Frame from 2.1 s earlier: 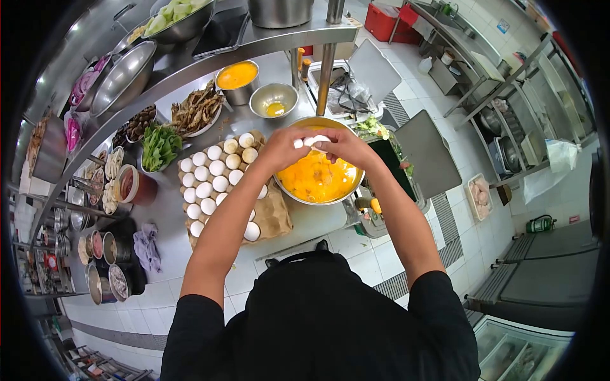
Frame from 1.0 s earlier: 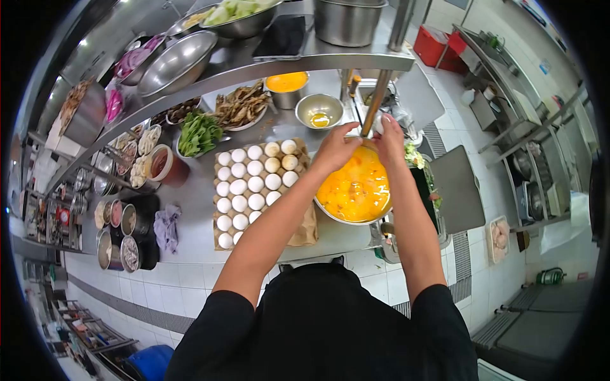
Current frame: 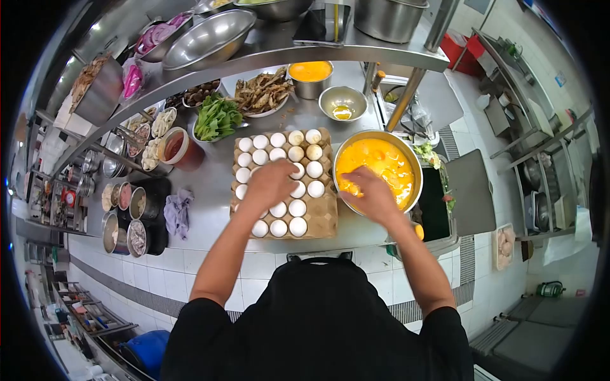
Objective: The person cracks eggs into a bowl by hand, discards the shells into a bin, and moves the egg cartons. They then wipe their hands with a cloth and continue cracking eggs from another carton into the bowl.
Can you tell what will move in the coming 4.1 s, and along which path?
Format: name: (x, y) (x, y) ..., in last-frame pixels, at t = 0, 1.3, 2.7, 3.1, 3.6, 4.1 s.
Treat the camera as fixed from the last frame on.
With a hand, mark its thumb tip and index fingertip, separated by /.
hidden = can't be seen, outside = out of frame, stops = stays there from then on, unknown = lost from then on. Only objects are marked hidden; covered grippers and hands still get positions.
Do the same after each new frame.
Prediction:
white egg: (315, 189) (388, 148) hidden hidden hidden hidden
white egg: (297, 190) (374, 141) (406, 118) (388, 152) hidden hidden
left hand: (295, 184)/(295, 172) (388, 155)/(393, 141) (390, 130)/(386, 121) (384, 156)/(391, 145) (321, 131)/(324, 115) (296, 179)/(296, 160)
right hand: (346, 193)/(346, 177) (395, 142)/(386, 141) (409, 112)/(404, 112) (388, 149)/(384, 146) (432, 153)/(442, 145) (301, 236)/(298, 220)

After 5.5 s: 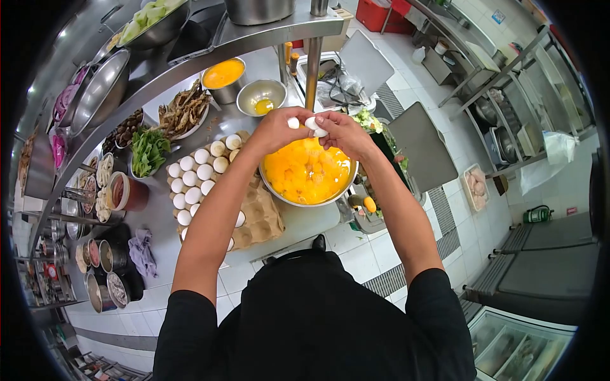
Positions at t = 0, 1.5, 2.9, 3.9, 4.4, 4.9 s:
lavender cloth: (141, 253) (141, 253) (145, 244) (160, 247) stops
white egg: (294, 123) (327, 96) hidden hidden hidden hidden
white egg: (239, 174) (239, 174) (239, 174) (239, 174) (239, 177) (290, 129)
left hand: (310, 133)/(312, 118) (307, 110)/(304, 91) (142, 241)/(134, 239) (141, 256)/(137, 256) (199, 219)/(198, 211) (197, 217)/(196, 210)
right hand: (318, 119)/(313, 122) (324, 101)/(329, 90) (330, 141)/(332, 122) (175, 246)/(173, 242) (243, 185)/(236, 172) (295, 132)/(296, 118)

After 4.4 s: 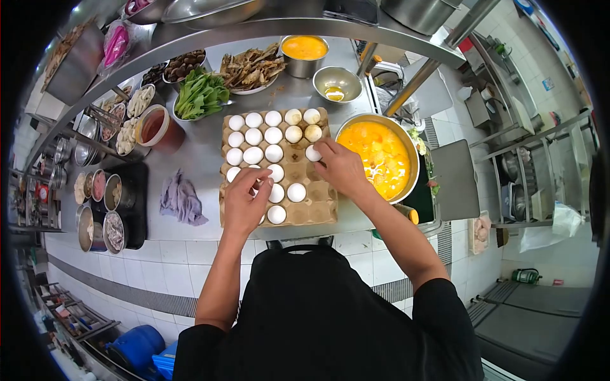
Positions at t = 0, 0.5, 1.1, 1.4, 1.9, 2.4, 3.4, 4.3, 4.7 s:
lavender cloth: (181, 199) (181, 199) (181, 199) (181, 199) (181, 199) (181, 199) (166, 217) (184, 195) (184, 195)
white egg: (314, 152) (382, 127) (426, 103) (414, 110) (400, 132) (418, 133) hidden hidden hidden
white egg: (296, 192) (296, 192) (296, 192) (296, 192) (296, 192) (296, 192) (296, 192) (294, 192) (341, 173)
left hand: (269, 182)/(269, 173) (262, 179)/(262, 172) (293, 153)/(294, 150) (388, 118)/(387, 106) (397, 136)/(403, 126) (401, 134)/(411, 122) (160, 215)/(165, 204) (278, 181)/(270, 166) (276, 176)/(270, 164)
right hand: (318, 162)/(316, 146) (390, 132)/(391, 119) (430, 101)/(430, 102) (427, 106)/(419, 106) (406, 129)/(401, 128) (425, 142)/(428, 140) (174, 222)/(170, 206) (302, 202)/(294, 187) (339, 180)/(348, 163)

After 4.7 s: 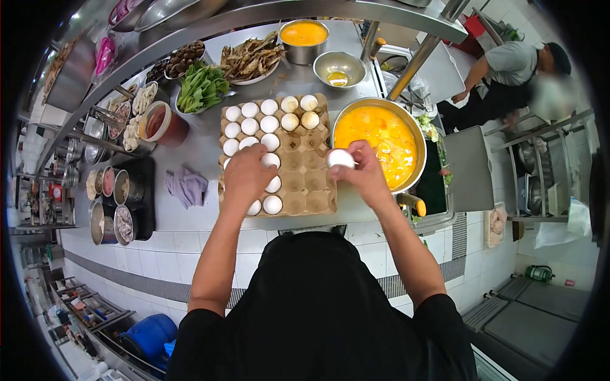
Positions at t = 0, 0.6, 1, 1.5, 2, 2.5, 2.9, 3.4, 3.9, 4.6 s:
white egg: (340, 161) (418, 89) (399, 113) (392, 127) hidden hidden hidden hidden hidden hidden
white egg: (271, 161) (345, 129) (383, 104) (377, 124) (428, 108) (412, 101) (403, 118) hidden hidden hidden
white egg: (273, 205) (273, 205) (273, 205) (273, 205) (273, 205) (273, 205) (273, 205) (273, 205) (290, 182) (410, 97)
white egg: (273, 184) (273, 184) (273, 184) (273, 184) (273, 184) (272, 183) (272, 183) (272, 182) (227, 154) (375, 100)
left hand: (269, 165)/(264, 153) (361, 114)/(364, 105) (398, 119)/(404, 106) (383, 132)/(394, 115) (422, 95)/(421, 97) (400, 108)/(403, 87) (388, 117)/(401, 104) (268, 185)/(274, 168) (222, 138)/(232, 135) (392, 109)/(393, 90)
right hand: (334, 169)/(344, 151) (426, 80)/(422, 79) (413, 107)/(400, 105) (396, 130)/(396, 121) (426, 103)/(433, 95) (421, 92)/(411, 93) (398, 122)/(395, 111) (339, 181)/(339, 167) (300, 181)/(293, 169) (417, 93)/(411, 88)

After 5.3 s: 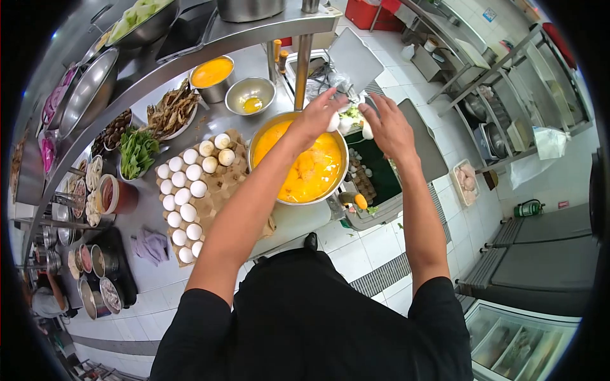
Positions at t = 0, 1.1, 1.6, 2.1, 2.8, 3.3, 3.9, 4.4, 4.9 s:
white egg: (333, 121) (296, 131) (342, 112) hidden hidden hidden hidden hidden hidden
white egg: (198, 249) (198, 249) (198, 249) (198, 249) (193, 251) (335, 95) (296, 132) (368, 120) hidden
white egg: (179, 237) (179, 237) (179, 237) (177, 238) (156, 227) (196, 184) (278, 132) (333, 113) (314, 86)
left hand: (349, 113)/(339, 94) (290, 139)/(294, 127) (335, 128)/(336, 102) (179, 239)/(170, 235) (149, 223)/(149, 217) (192, 170)/(198, 161) (291, 142)/(296, 125) (344, 92)/(340, 89) (293, 109)/(291, 101)
right hand: (365, 110)/(374, 96) (296, 137)/(296, 129) (349, 112)/(352, 103) (212, 247)/(204, 232) (200, 257)/(192, 246) (336, 86)/(337, 85) (296, 129)/(291, 129) (358, 110)/(371, 92) (313, 80)/(313, 77)

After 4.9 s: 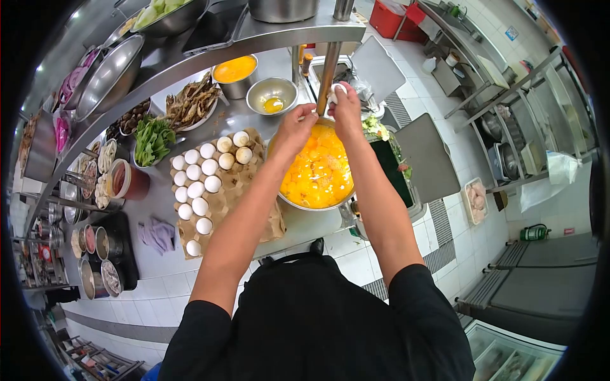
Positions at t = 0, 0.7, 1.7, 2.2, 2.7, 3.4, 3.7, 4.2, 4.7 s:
white egg: (337, 93) (364, 122) hidden hidden hidden hidden hidden hidden hidden
white egg: (204, 226) (204, 226) (293, 134) (334, 108) (320, 137) hidden hidden hidden hidden
white egg: (193, 248) hidden (170, 225) (291, 121) (295, 140) (360, 93) (326, 114) (346, 129) hidden
left hand: (316, 114)/(314, 106) (290, 139)/(296, 108) (165, 218)/(164, 211) (307, 125)/(305, 107) (301, 148)/(304, 135) (310, 109)/(314, 107) (320, 120)/(322, 104) (340, 145)/(341, 114) (182, 210)/(175, 204)
right hand: (338, 87)/(337, 84) (356, 127)/(366, 113) (286, 137)/(298, 126) (340, 99)/(332, 96) (325, 138)/(331, 128) (357, 88)/(360, 85) (332, 106)/(324, 104) (336, 128)/(336, 118) (351, 144)/(357, 133)

